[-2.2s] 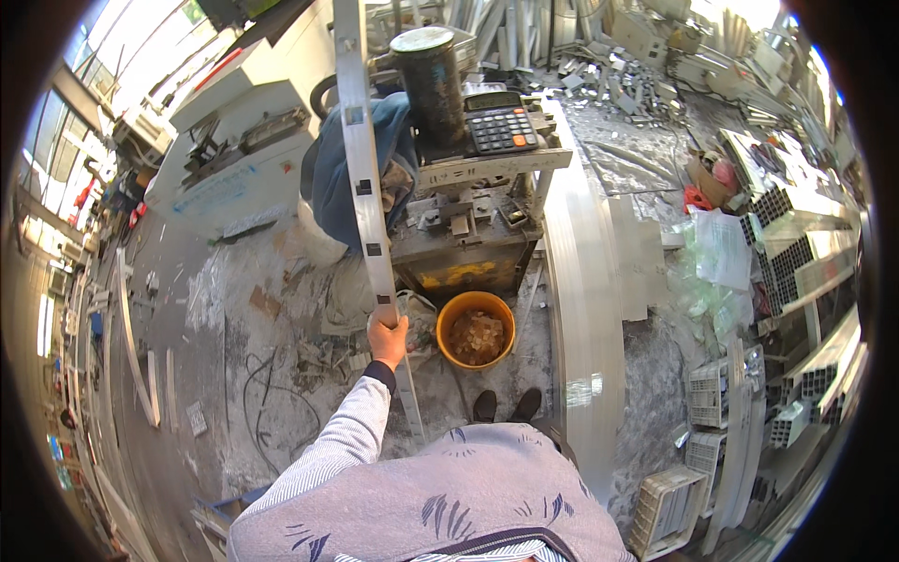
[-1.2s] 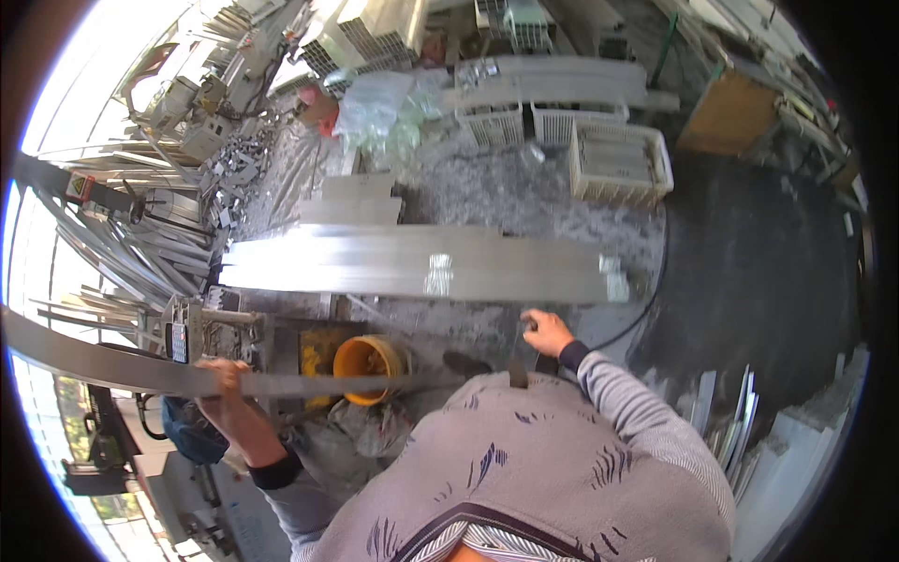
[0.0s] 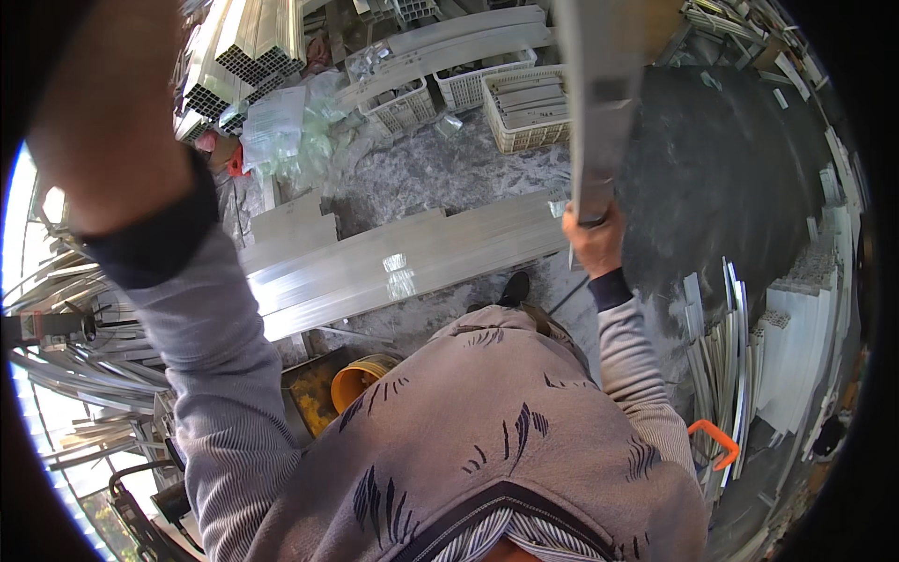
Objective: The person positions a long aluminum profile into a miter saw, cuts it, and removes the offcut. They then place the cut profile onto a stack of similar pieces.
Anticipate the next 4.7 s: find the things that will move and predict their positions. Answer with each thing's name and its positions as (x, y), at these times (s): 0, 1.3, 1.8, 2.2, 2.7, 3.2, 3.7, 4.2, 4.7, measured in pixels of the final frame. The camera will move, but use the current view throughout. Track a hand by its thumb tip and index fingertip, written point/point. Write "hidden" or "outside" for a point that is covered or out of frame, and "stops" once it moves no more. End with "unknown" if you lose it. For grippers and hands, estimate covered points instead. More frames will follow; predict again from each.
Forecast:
long aluminum profile with square holes: (604, 84) (666, 38) outside outside outside outside outside outside outside
left hand: outside (430, 151)/(421, 137) (366, 123)/(351, 124) (360, 104)/(344, 100) outside outside outside outside outside
right hand: (566, 212)/(578, 208) (575, 37)/(581, 30) outside outside outside outside outside outside outside

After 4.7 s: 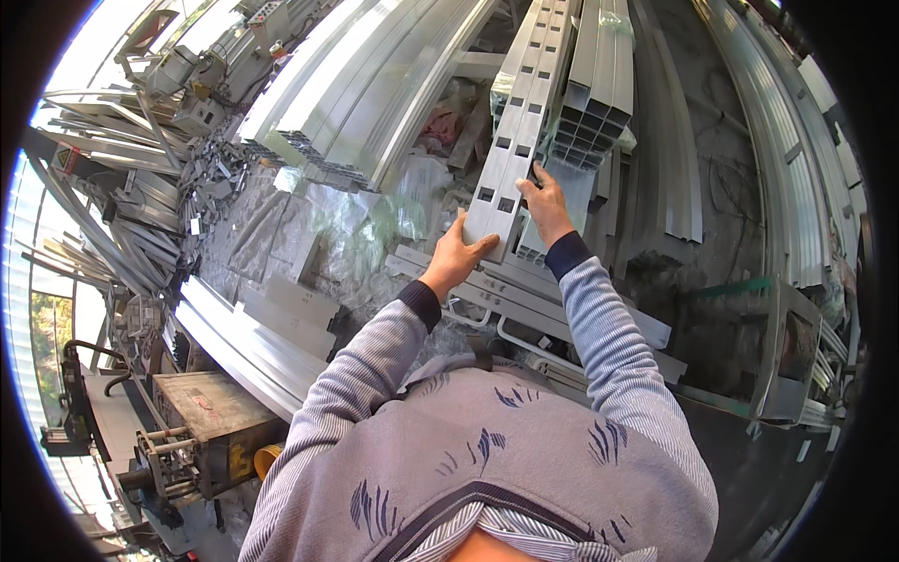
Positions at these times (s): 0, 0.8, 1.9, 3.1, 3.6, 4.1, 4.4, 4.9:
long aluminum profile with square holes: (534, 112) (534, 114) (544, 80) (509, 150) (477, 192) (491, 150) (471, 170) (342, 408)
second aluminum profile with square holes: (515, 107) (513, 106) (526, 76) (489, 143) (454, 185) (467, 144) (443, 165) (341, 343)
left hand: (493, 238)/(471, 217) (501, 261)/(461, 207) (497, 250)/(466, 205) (438, 375)/(402, 330) (392, 425)/(360, 380) (375, 479)/(336, 438) (362, 507)/(329, 479) (384, 521)/(341, 514)
right hand: (519, 181)/(530, 166) (516, 181)/(526, 161) (496, 198)/(498, 185) (423, 341)/(425, 325) (469, 240)/(458, 238) (516, 129)/(475, 120) (486, 181)/(445, 175) (295, 230)/(269, 236)

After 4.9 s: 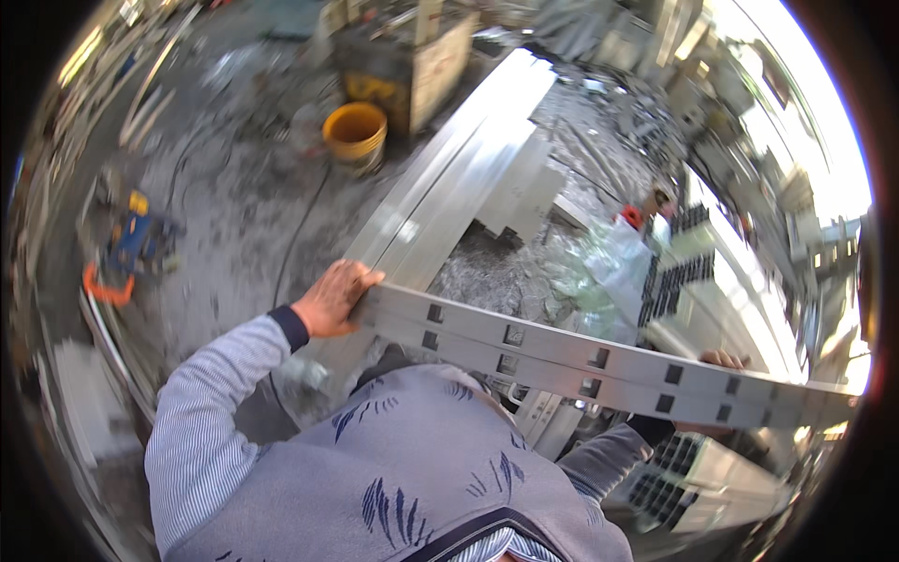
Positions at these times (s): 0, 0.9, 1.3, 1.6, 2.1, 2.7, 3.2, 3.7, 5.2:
long aluminum profile with square holes: (632, 398) (470, 222) (424, 212) (350, 244) (179, 407) (103, 529) hidden hidden hidden
second aluminum profile with square holes: (635, 365) (440, 187) (382, 186) (303, 232) (153, 398) (95, 522) hidden hidden hidden
left hand: (356, 319)/(384, 274) (345, 321)/(306, 310) (331, 376)/(289, 381) (307, 414)/(267, 422) (236, 472)/(206, 479) (224, 546)/(213, 561) outside outside unknown
right hand: (734, 382)/(733, 353) (464, 140)/(436, 145) (433, 163)/(410, 172) (350, 227)/(333, 239) (70, 284)/(60, 299) unknown

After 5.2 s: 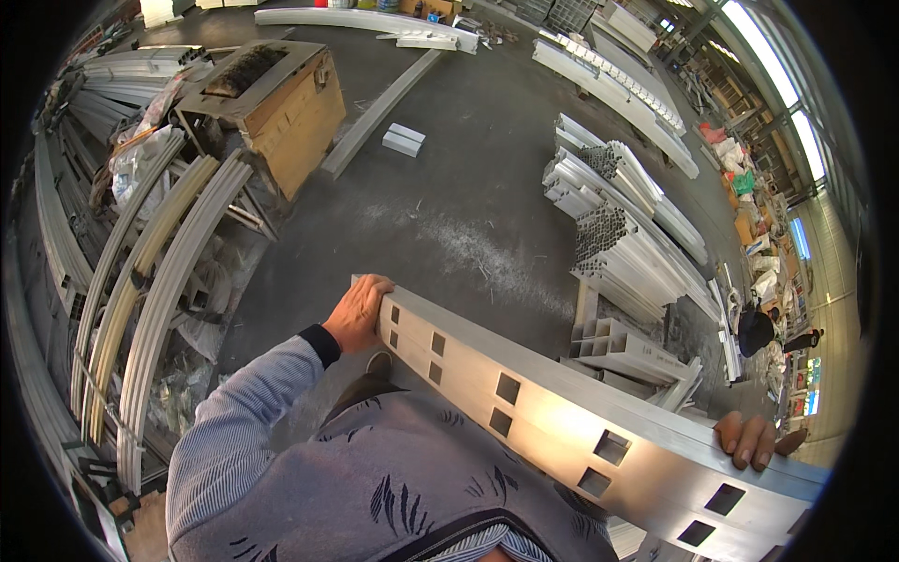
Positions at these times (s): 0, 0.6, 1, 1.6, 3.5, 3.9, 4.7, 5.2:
long aluminum profile with square holes: (632, 499) (666, 217) (649, 136) (601, 26) outside outside outside (440, 1)
second aluminum profile with square holes: (657, 461) (662, 196) (642, 124) (596, 22) outside outside outside (441, 0)
left hand: (391, 331)/(392, 290) (446, 183)/(448, 147) (472, 141)/(470, 111) (538, 67)/(534, 44) outside (493, 0)/(492, 5) (455, 2)/(456, 8) (436, 5)/(435, 13)
right hand: (786, 453)/(780, 431) (741, 148)/(723, 120) (688, 71)/(670, 52) (627, 9)/outside (531, 12)/(519, 13) (521, 10)/(514, 15) (546, 20)/(542, 21) (549, 34)/(545, 34)

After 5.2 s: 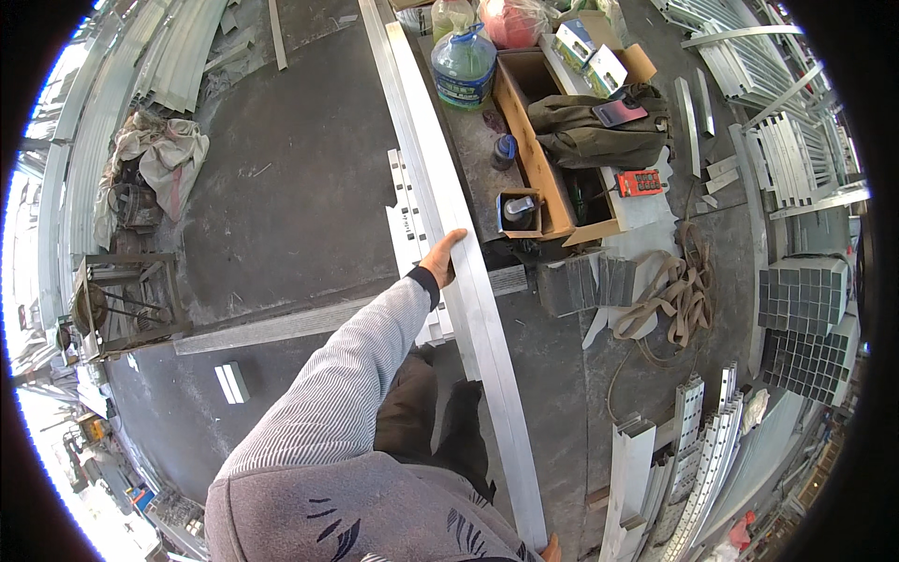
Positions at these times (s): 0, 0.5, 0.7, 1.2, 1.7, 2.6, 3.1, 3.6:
long aluminum profile with square holes: (457, 246) (450, 203) (451, 197) (450, 213) (461, 244) (457, 256) (458, 237) (458, 237)
second aluminum profile with square holes: (471, 242) (462, 200) (461, 194) (460, 211) (469, 243) (464, 255) (467, 234) (467, 234)
left hand: (465, 230)/(468, 236) (449, 176)/(453, 187) (443, 167)/(448, 176) (438, 171)/(438, 177) (413, 387)/(414, 369) (413, 389)/(415, 383) (417, 389)/(416, 384) (370, 383)/(366, 378)
right hand: (534, 543)/(549, 527) (519, 490)/(537, 478) (514, 470)/(531, 458) (506, 405)/(520, 393) (490, 381)/(502, 370) (480, 362)/(497, 342) (510, 422)/(527, 406) (522, 451)/(534, 435)

